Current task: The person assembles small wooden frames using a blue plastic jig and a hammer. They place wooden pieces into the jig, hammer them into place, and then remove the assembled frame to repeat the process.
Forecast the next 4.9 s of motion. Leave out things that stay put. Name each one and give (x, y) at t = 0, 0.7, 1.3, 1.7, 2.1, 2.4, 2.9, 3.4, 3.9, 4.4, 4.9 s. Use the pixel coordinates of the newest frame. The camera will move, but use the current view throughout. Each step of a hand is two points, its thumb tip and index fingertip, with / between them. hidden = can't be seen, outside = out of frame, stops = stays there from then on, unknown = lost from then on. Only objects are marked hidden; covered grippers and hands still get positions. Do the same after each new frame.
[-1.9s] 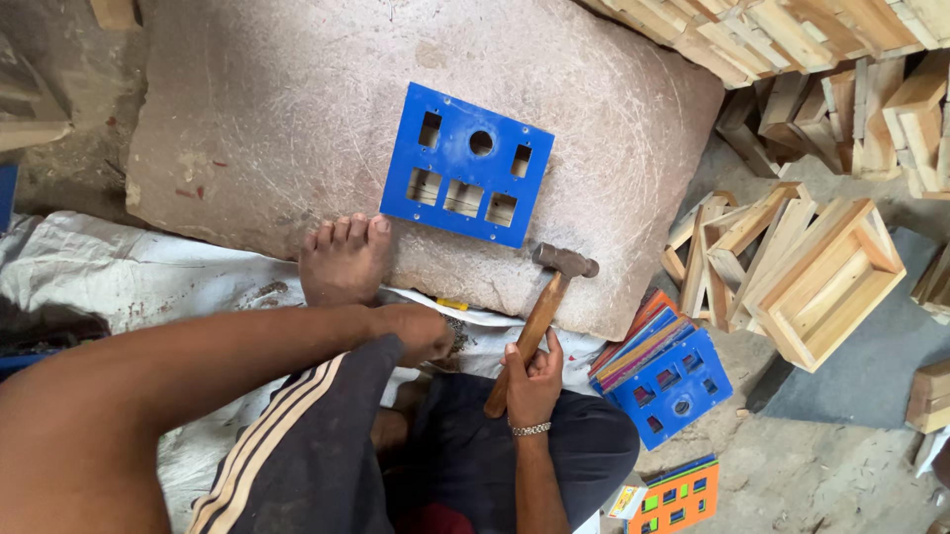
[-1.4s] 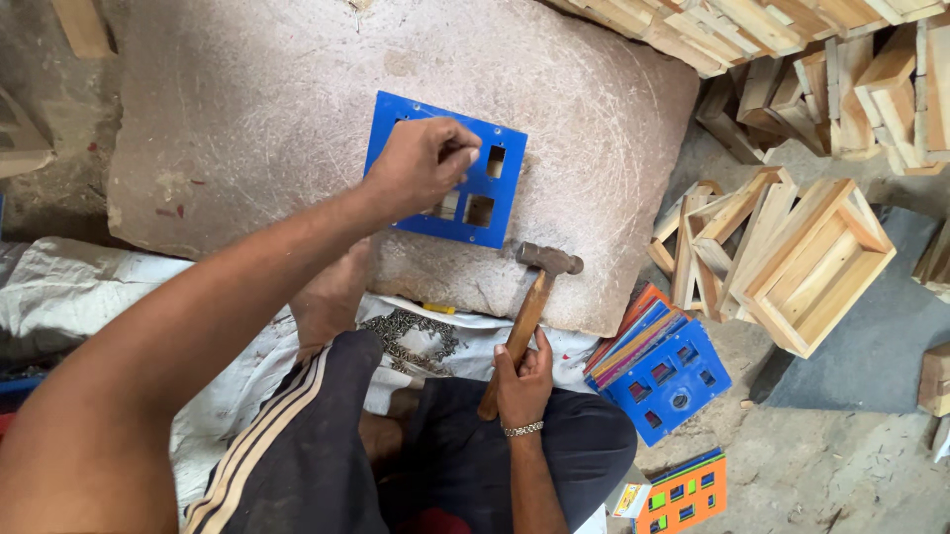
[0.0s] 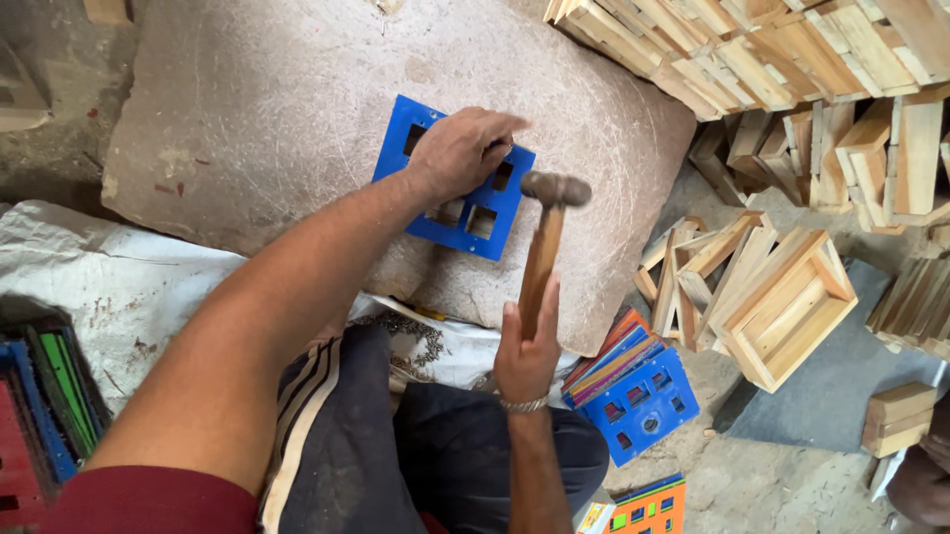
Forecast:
ball-peen hammer with wooden handle: (543, 252) (535, 206) (556, 213) (598, 211) (535, 194) (545, 211) (538, 321) (543, 320) (543, 318) stops
wooden box with blue cover plate: (463, 200) (459, 199) (463, 198) (461, 198) (461, 197) (466, 198) (439, 163) (464, 178) stops
left hand: (508, 147)/(517, 128) (503, 148)/(510, 94) (499, 149)/(506, 86) (493, 143)/(501, 86) (484, 134)/(493, 98) (483, 133)/(494, 97) (514, 181)/(523, 149) (402, 361)/(400, 355) (407, 358)/(404, 354) (454, 341)/(458, 324) (447, 134)/(446, 132)
right hand: (511, 304)/(557, 272) (510, 272)/(542, 235) (522, 271)/(559, 240) (545, 282)/(591, 253) (513, 261)/(550, 227) (506, 264)/(548, 230) (514, 356)/(548, 324) (515, 351)/(546, 321) stops

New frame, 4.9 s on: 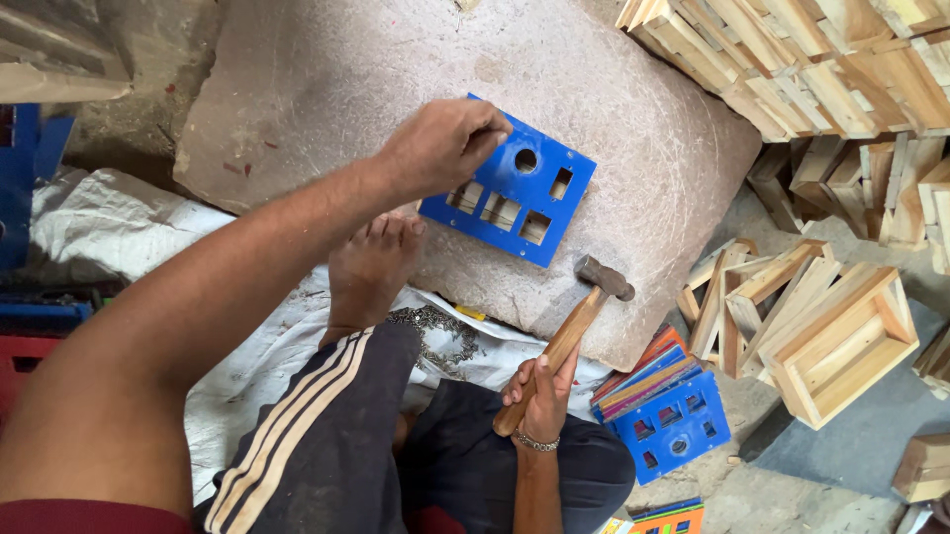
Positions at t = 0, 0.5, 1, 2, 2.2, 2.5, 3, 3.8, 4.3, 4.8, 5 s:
ball-peen hammer with wooden handle: (574, 326) (574, 325) (575, 321) (527, 176) (520, 171) (535, 175) (790, 274) (548, 211) (526, 311) (578, 300) (558, 350)
wooden box with blue cover plate: (509, 181) (509, 181) (509, 181) (493, 183) (495, 184) (495, 186) (494, 186) (484, 176) (498, 185) (486, 227) (491, 224)
left hand: (499, 136)/(498, 134) (501, 109)/(502, 111) (498, 121)/(500, 120) (483, 121)/(478, 49) (483, 120)/(477, 47) (484, 123)/(475, 48) (460, 116)/(468, 49) (458, 108)/(463, 47) (482, 141)/(454, 150) (504, 182)/(525, 163) (506, 181)/(511, 170)
right hand: (543, 358)/(577, 332) (544, 357)/(578, 331) (536, 362)/(585, 336) (504, 244)/(539, 198) (503, 248)/(535, 201) (506, 248)/(542, 201) (627, 285)/(728, 286) (508, 279)/(549, 243) (493, 358)/(538, 325) (535, 331)/(590, 307) (517, 382)/(568, 357)

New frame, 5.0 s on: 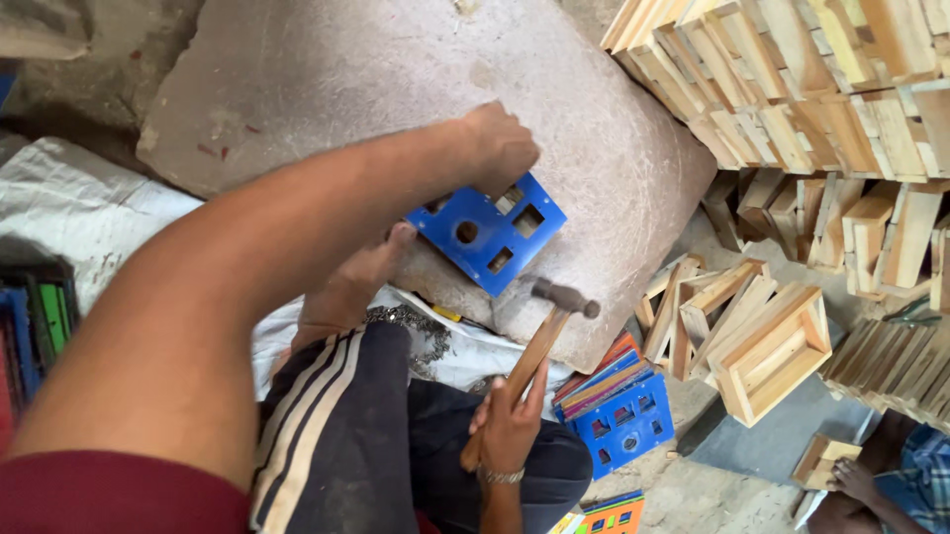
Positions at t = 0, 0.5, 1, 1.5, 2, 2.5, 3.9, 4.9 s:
ball-peen hammer with wooden handle: (537, 350) (532, 363) (564, 285) (539, 357) (526, 340) (528, 348) (549, 328) (571, 230)
wooden box with blue cover plate: (485, 223) (545, 212) (535, 225) (491, 213) (497, 195) (497, 195) (497, 195) (487, 206)
left hand: (502, 181)/(506, 170) (516, 213)/(526, 163) (519, 199)/(519, 182) (511, 189)/(499, 166) (398, 351)/(399, 345) (411, 369)/(416, 364) (545, 174)/(547, 172) (533, 164)/(547, 122)
right hand: (498, 380)/(546, 356) (491, 405)/(536, 376) (520, 358)/(567, 325) (510, 386)/(551, 359) (506, 374)/(509, 349) (507, 374)/(511, 348) (513, 369)/(547, 342) (536, 287)/(578, 255)

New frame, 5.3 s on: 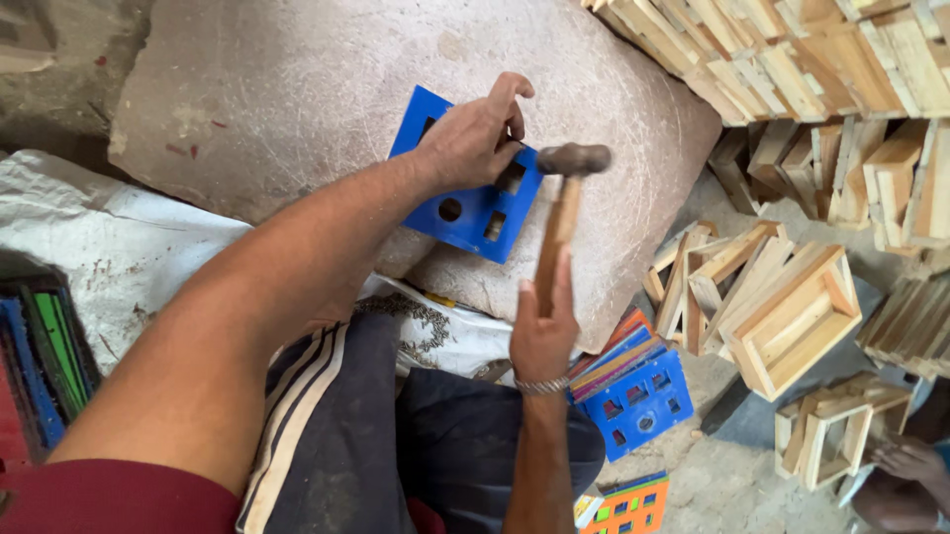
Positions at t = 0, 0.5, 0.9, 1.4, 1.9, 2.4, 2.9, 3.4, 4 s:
ball-peen hammer with wooden handle: (560, 223) (555, 212) (576, 268) (540, 335) (545, 332) (544, 328) stops
left hand: (512, 143)/(523, 93) (500, 133)/(512, 102) (507, 146)/(519, 108) (402, 343)/(415, 338) (403, 342)/(406, 338) (481, 317)/(478, 317) (468, 114)/(448, 103) (460, 91)/(469, 90) (465, 104)/(464, 107)
right hand: (532, 277)/(576, 239) (517, 265)/(556, 232) (520, 314)/(575, 292) (517, 360)/(540, 332) (521, 356)/(546, 328) (520, 355)/(545, 328) (521, 356)/(547, 326) (519, 352)/(546, 324) (510, 357)/(555, 330)

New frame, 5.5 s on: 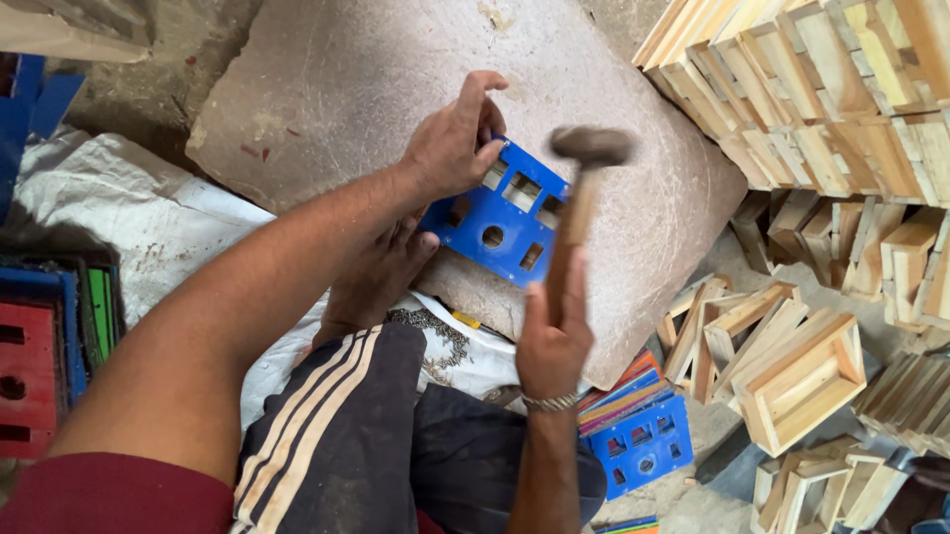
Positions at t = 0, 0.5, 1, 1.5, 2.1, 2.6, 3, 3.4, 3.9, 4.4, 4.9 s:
ball-peen hammer with wooden handle: (576, 212) (545, 210) (546, 254) (573, 353) (580, 348) (579, 372) (590, 373) (512, 452) (581, 376) stops
wooden box with blue cover plate: (502, 215) (494, 213) (492, 216) (543, 241) (588, 127) hidden hidden hidden hidden hidden hidden
open wooden box frame: (799, 381) (799, 381) (799, 381) (799, 381) (799, 381) (799, 381) (799, 381) (832, 424) (561, 204) (532, 230) (599, 209)
left hand: (493, 144)/(496, 84) (472, 135)/(481, 92) (473, 142)/(486, 117) (490, 238)/(508, 239) (522, 194)/(550, 199) unknown
right hand: (540, 285)/(588, 244) (508, 278)/(548, 240) (510, 309)/(550, 277) (538, 374)/(576, 356) (539, 341)/(569, 325) (537, 358)/(564, 340) (546, 398)/(576, 376) (535, 397)/(561, 370) (545, 395)/(576, 374) (551, 395)/(582, 373) (545, 393)/(585, 371)

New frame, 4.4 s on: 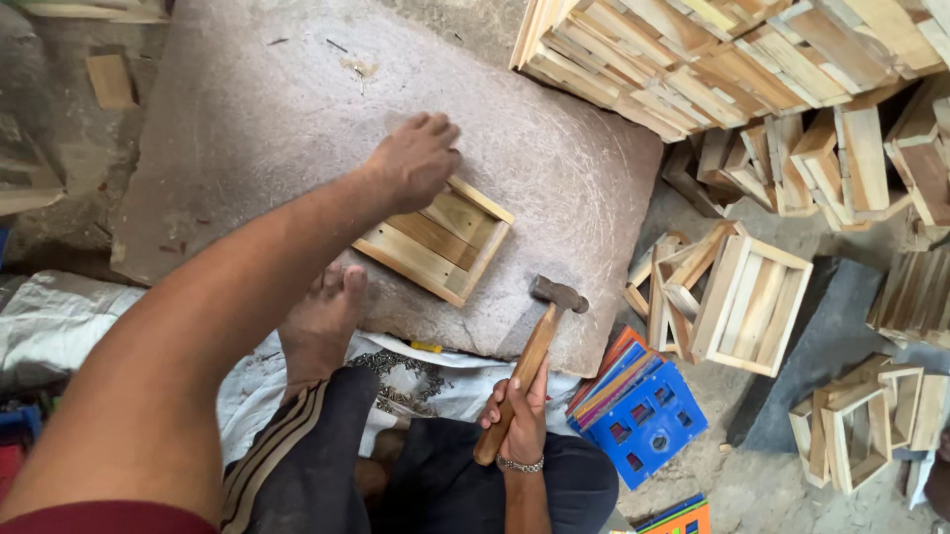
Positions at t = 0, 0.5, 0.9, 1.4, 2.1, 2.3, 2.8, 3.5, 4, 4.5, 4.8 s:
ball-peen hammer with wooden handle: (534, 349) (528, 348) (687, 305) (550, 331) (485, 293) (451, 277) (510, 354) (518, 340) stops
open wooden box frame: (435, 234) (467, 193) (466, 195) (457, 195) (488, 197) (498, 185) (419, 208) (428, 223) (441, 234) (414, 249) (419, 246)
blue plastic plate with cutouts: (647, 424) (647, 424) (647, 424) (647, 424) (647, 424) (647, 424) (647, 424) (670, 400) (696, 410) (398, 215) (394, 216)
left hand: (443, 184)/(439, 163) (432, 194)/(434, 169) (428, 187)/(426, 180) (413, 208)/(419, 140) (429, 196)/(431, 186) (426, 195)/(424, 180) (387, 206)/(360, 202) (408, 287)/(430, 278) (429, 298)/(438, 283) (348, 183)/(347, 168) (380, 156)/(382, 143)
right hand: (515, 380)/(546, 351) (504, 380)/(542, 348) (586, 350)/(651, 322) (514, 378)/(560, 341) (477, 343)/(509, 312) (453, 352)/(481, 308) (490, 382)/(529, 353) (623, 388)/(640, 402) (643, 413)/(652, 417) (414, 296)/(425, 268) (433, 302)/(449, 256)

